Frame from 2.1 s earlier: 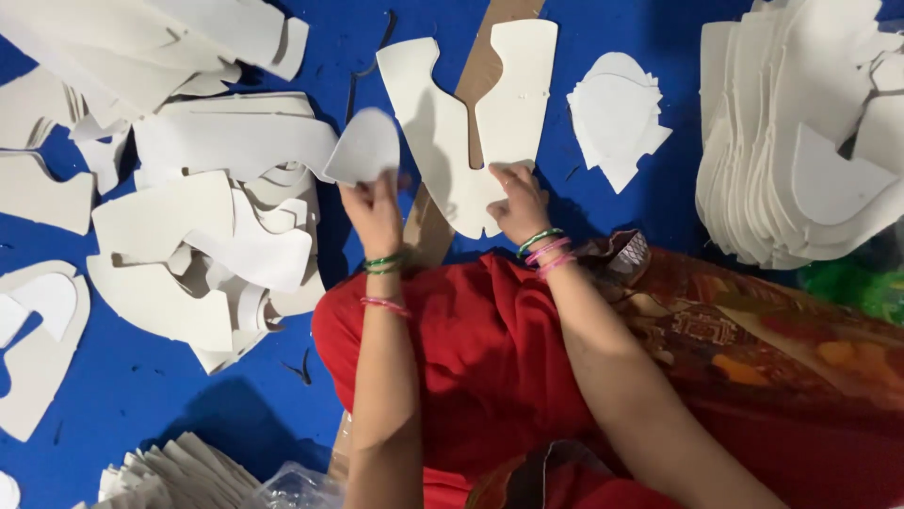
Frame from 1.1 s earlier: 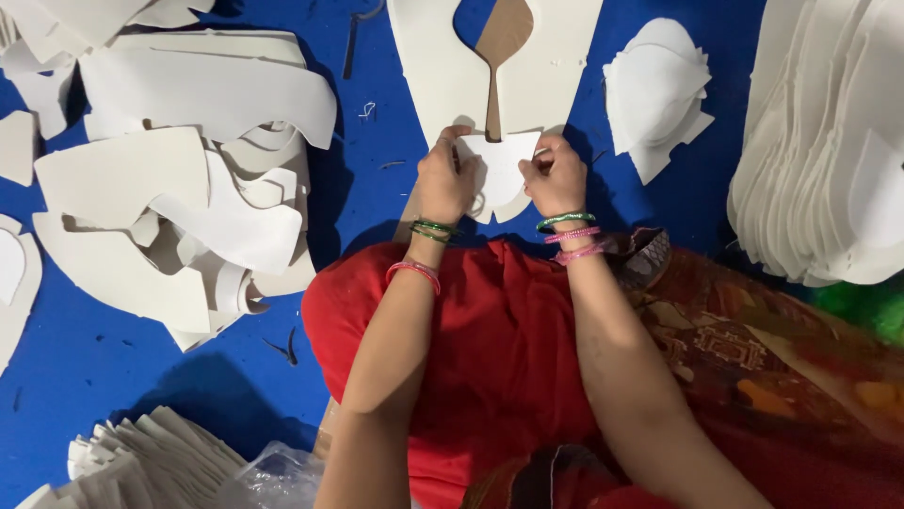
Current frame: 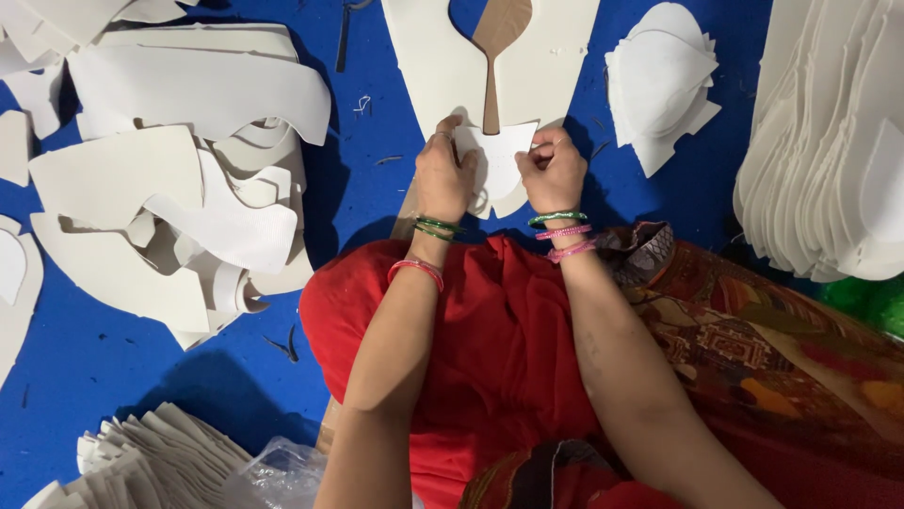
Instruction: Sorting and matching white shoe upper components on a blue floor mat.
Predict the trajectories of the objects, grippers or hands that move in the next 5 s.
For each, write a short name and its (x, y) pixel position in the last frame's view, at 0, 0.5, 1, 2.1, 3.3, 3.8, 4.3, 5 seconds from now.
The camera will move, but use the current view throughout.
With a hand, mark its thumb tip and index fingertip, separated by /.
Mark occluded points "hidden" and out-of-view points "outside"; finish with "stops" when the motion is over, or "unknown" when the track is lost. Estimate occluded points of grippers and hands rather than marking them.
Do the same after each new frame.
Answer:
small white toe cap piece: (497, 161) (497, 160) (497, 160) (465, 130) (515, 135) hidden hidden hidden
cream U-shaped shoe upper: (113, 226) (113, 226) (113, 226) outside (353, 150) (470, 116) (575, 85) (511, 54)
left hand: (471, 155)/(457, 115) (474, 146)/(456, 117) (475, 150)/(456, 121) (241, 153)/(226, 138) (385, 105)/(367, 93) unknown
right hand: (518, 153)/(534, 142) (519, 153)/(534, 143) (519, 148)/(533, 139) (476, 165)/(466, 125) (532, 184)/(517, 121) unknown

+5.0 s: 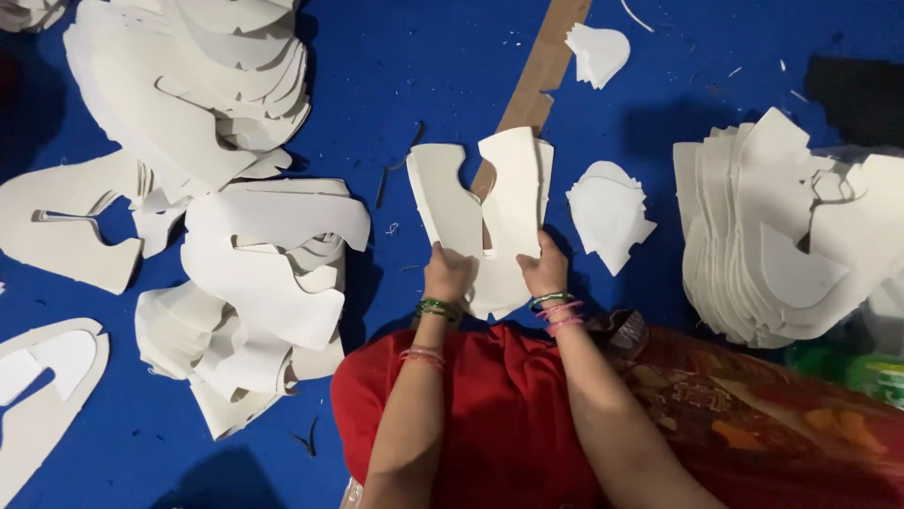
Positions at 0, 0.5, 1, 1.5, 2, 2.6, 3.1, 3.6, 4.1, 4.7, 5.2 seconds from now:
small white toe cap piece: hidden hidden hidden hidden (627, 228) (607, 218) (507, 272) (435, 245) (488, 300) (482, 303) (481, 303)
left hand: (471, 260)/(436, 245) (479, 267)/(425, 243) (476, 278)/(435, 236) (484, 272)/(441, 238) (473, 270)/(455, 254) (464, 270)/(453, 256) (485, 263)/(478, 245) (434, 259)/(431, 251) (474, 296)/(465, 297) (464, 294)/(455, 277) (465, 296)/(455, 280)
right hand: (517, 254)/(529, 228) (514, 270)/(547, 243) (517, 286)/(524, 263) (527, 280)/(539, 261) (609, 250)/(616, 238) (626, 235)/(632, 228) (528, 254)/(528, 241) (485, 310)/(487, 289) (502, 294)/(506, 282) stops

